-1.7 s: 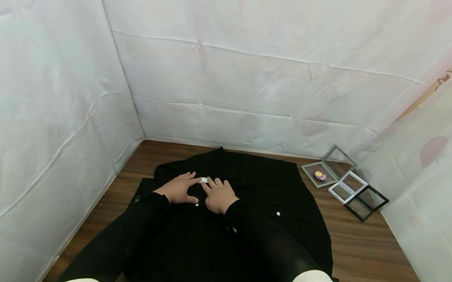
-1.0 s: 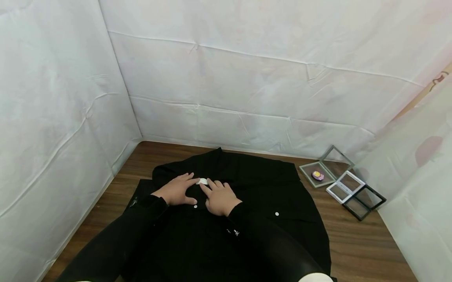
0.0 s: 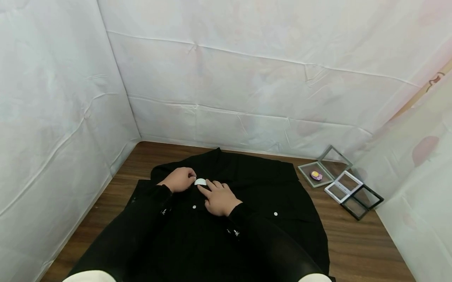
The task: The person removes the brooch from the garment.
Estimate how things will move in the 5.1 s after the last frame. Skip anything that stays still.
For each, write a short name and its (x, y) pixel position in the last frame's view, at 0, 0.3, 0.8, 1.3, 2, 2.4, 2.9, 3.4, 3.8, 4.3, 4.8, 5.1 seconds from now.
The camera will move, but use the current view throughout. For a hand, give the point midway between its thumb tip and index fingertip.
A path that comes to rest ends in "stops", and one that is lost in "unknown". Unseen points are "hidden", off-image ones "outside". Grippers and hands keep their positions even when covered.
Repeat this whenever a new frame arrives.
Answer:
red and orange round brooch with white back: (201, 182) (201, 181) (201, 181) (197, 181) (197, 172) (201, 162) (211, 156) (226, 180) (235, 193) (237, 198) (235, 201) (234, 202)
left hand: (192, 179) (195, 180) (196, 181) (192, 181) (191, 170) (196, 160) (204, 157) (219, 184) (228, 199) (229, 205) (226, 201) (225, 202)

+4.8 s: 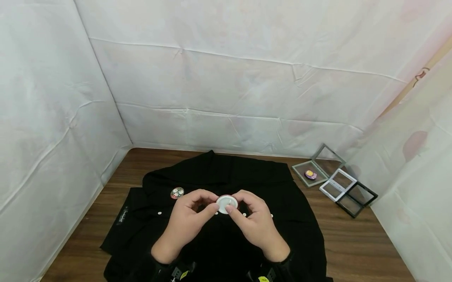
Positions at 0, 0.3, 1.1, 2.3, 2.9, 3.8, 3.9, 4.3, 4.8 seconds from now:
red and orange round brooch with white back: (227, 204) (226, 205) (227, 205) (228, 210) (228, 215) (262, 197) (266, 196) (293, 185) (310, 180)
left hand: (218, 204) (217, 206) (218, 208) (219, 210) (225, 217) (189, 227) stops
right hand: (225, 208) (224, 208) (224, 207) (227, 207) (226, 219) (258, 201) (262, 199) (292, 188) (313, 188)

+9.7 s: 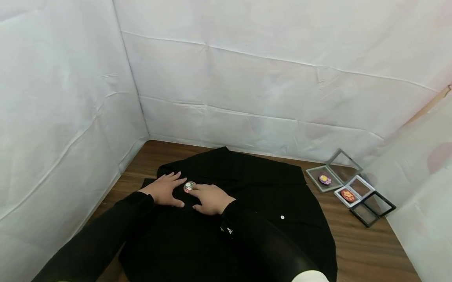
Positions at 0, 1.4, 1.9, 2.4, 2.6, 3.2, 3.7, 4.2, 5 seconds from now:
red, green and white patterned round brooch with white back: (189, 186) (192, 178) stops
right hand: (188, 201) (191, 185) (193, 187) (191, 191) stops

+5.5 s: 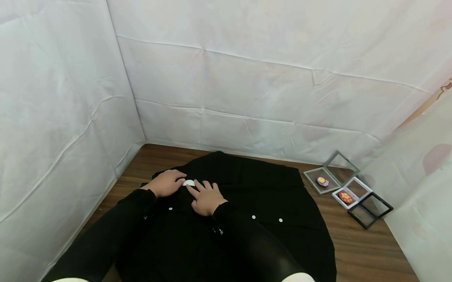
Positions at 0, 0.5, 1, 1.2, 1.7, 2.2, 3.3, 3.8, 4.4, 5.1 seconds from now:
red, green and white patterned round brooch with white back: (189, 183) (189, 183) (190, 182) (190, 182) (188, 182) (182, 182) (196, 174) (213, 180) (230, 192) (236, 205)
left hand: (183, 179) (184, 179) (183, 181) (183, 181) (182, 181) (177, 181) (189, 174) (206, 182) (222, 194) (227, 206)

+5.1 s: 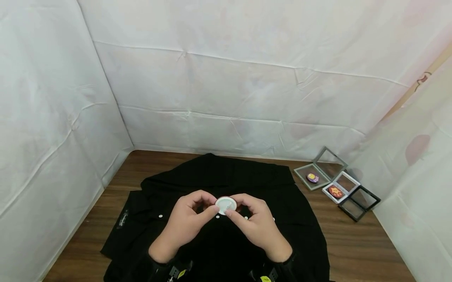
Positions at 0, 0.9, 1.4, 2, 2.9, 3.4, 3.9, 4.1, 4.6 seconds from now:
red, green and white patterned round brooch with white back: (225, 205) (226, 208) (228, 208) (226, 206) (222, 210) (226, 215) (229, 225) (230, 226) (243, 225)
left hand: (217, 207) (217, 210) (219, 211) (217, 210) (214, 211) (218, 216) (223, 222) (223, 221) (210, 221)
right hand: (224, 209) (224, 212) (226, 213) (224, 210) (221, 215) (229, 218) (227, 228) (227, 228) (241, 228)

